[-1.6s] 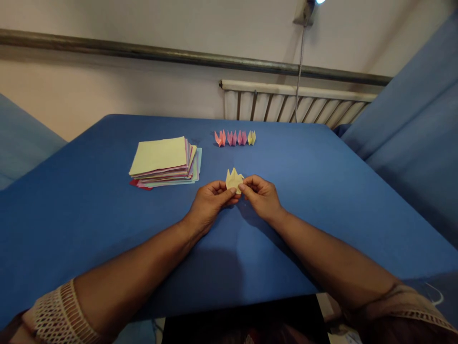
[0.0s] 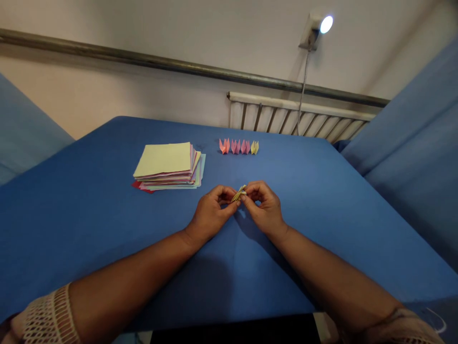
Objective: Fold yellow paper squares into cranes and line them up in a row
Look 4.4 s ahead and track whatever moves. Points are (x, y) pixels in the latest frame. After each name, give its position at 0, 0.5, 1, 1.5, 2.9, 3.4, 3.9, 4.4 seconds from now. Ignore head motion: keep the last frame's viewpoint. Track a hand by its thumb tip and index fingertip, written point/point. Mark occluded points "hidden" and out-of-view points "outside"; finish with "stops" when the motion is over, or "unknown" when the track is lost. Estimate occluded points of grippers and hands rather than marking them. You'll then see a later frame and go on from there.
yellow paper crane: (240, 194) (242, 193) (239, 198) (240, 200) (239, 202) (237, 203) stops
left hand: (242, 201)/(237, 199) (241, 197)/(240, 196) (239, 199)/(238, 187) (241, 204)/(239, 190) (240, 205)/(237, 204) (236, 203)/(233, 204) (236, 203)/(233, 204) (228, 207)/(229, 209)

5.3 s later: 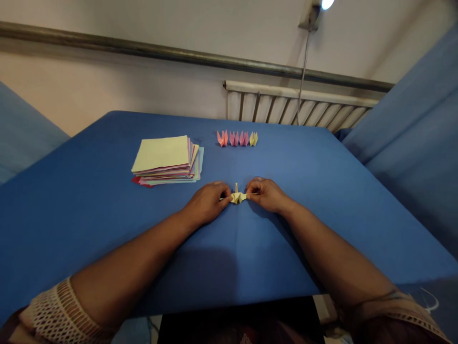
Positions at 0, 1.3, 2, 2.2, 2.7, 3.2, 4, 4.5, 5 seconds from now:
left hand: (231, 199)/(231, 202) (232, 190)/(230, 192) (229, 192)/(228, 193) (228, 192)/(229, 194) (229, 192)/(228, 194) (237, 192)/(234, 191) (233, 186)/(240, 179) (234, 190)/(230, 193) (231, 185)/(234, 187)
right hand: (249, 196)/(249, 199) (239, 191)/(241, 189) (247, 194)/(247, 197) (248, 194)/(247, 197) (248, 194)/(247, 198) (242, 195)/(242, 183) (242, 189)/(241, 184) (238, 193)/(239, 189) (241, 189)/(241, 186)

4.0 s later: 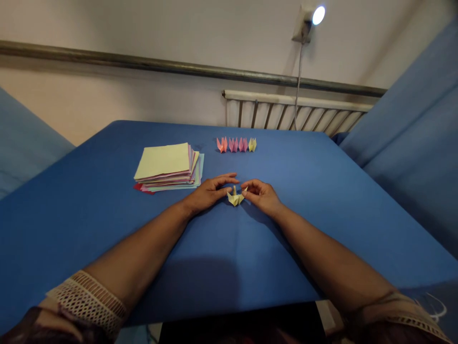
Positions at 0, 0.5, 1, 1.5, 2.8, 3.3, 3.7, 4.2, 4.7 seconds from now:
yellow paper crane: (235, 199) (233, 202) (235, 200) (235, 200) (231, 206) (230, 204) (228, 206) (227, 209) (262, 149)
left hand: (233, 191)/(240, 184) (234, 195)/(230, 198) (231, 190)/(234, 192) (233, 192)/(236, 190) (232, 194)/(230, 199) (230, 190)/(233, 194) (225, 182)/(229, 187) (226, 183)/(228, 184) (224, 184)/(224, 188)
right hand: (242, 194)/(241, 189) (238, 198)/(239, 194) (241, 194)/(241, 190) (243, 193)/(243, 188) (242, 200)/(237, 194) (240, 203)/(235, 197) (236, 205)/(234, 197) (232, 201)/(232, 199) (267, 143)/(268, 144)

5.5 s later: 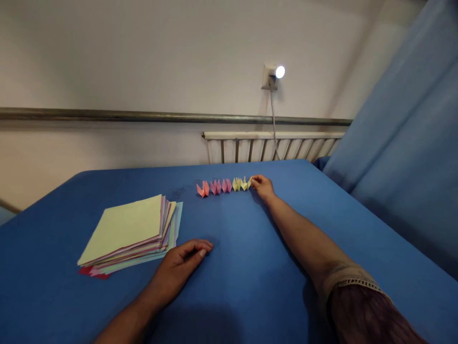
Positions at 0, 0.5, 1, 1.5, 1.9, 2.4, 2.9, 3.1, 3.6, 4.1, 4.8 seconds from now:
left hand: (207, 251)/(210, 253) (208, 250)/(211, 252) (208, 250)/(212, 252) (208, 251)/(211, 252) (208, 251)/(211, 252) (206, 251)/(211, 252) (206, 251)/(211, 252) (207, 251)/(212, 252) (207, 251)/(211, 253) (207, 250)/(211, 252) (215, 268)/(221, 266)
right hand: (250, 179)/(250, 180) (250, 179)/(251, 180) (252, 180)/(252, 179) (250, 182)/(251, 180) (251, 183)/(251, 180) (250, 183)/(249, 181) (250, 183)/(249, 181) (250, 184)/(249, 180) (250, 183)/(250, 181) (250, 184)/(251, 181) (236, 237)/(238, 227)

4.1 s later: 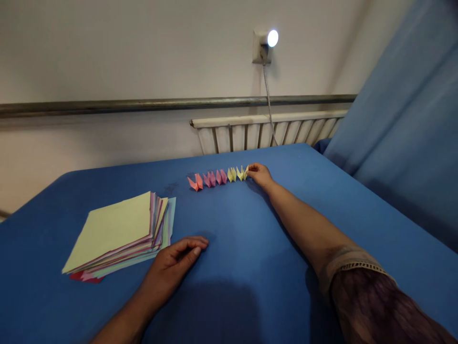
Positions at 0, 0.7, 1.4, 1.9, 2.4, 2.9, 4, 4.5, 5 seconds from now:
yellow paper crane: (242, 174) (245, 183) stops
yellow paper square: (112, 228) (112, 228) (117, 226) (116, 227) (208, 256) (217, 252) (229, 247) (227, 246) (222, 248)
left hand: (201, 248)/(207, 249) (210, 267)/(217, 263) (118, 251)/(118, 260) (102, 243)/(107, 243) (183, 262)/(179, 254) (199, 267)/(200, 246) (213, 267)/(203, 275) (210, 266)/(217, 255) (210, 269)/(211, 243)
right hand: (246, 173)/(247, 170) (233, 231)/(234, 220) (217, 261)/(213, 257) (215, 266)/(212, 263) (227, 244)/(220, 232) (229, 237)/(229, 227) (253, 244)/(260, 248) (238, 243)/(248, 230) (236, 249)/(241, 243)

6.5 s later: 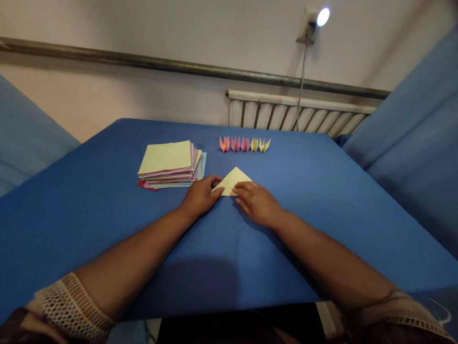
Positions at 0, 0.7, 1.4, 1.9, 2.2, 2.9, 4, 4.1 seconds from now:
left hand: (223, 188)/(223, 181) (240, 230)/(229, 200) (243, 224)/(234, 193) (242, 221)/(238, 194) (231, 222)/(218, 197) (249, 196)/(240, 180) (237, 203)/(221, 178) (244, 211)/(235, 180)
right hand: (238, 199)/(232, 193) (235, 211)/(230, 196) (253, 204)/(251, 193) (235, 202)/(229, 190) (239, 206)/(235, 193) (244, 194)/(238, 189) (245, 193)/(258, 176) (240, 196)/(244, 176)

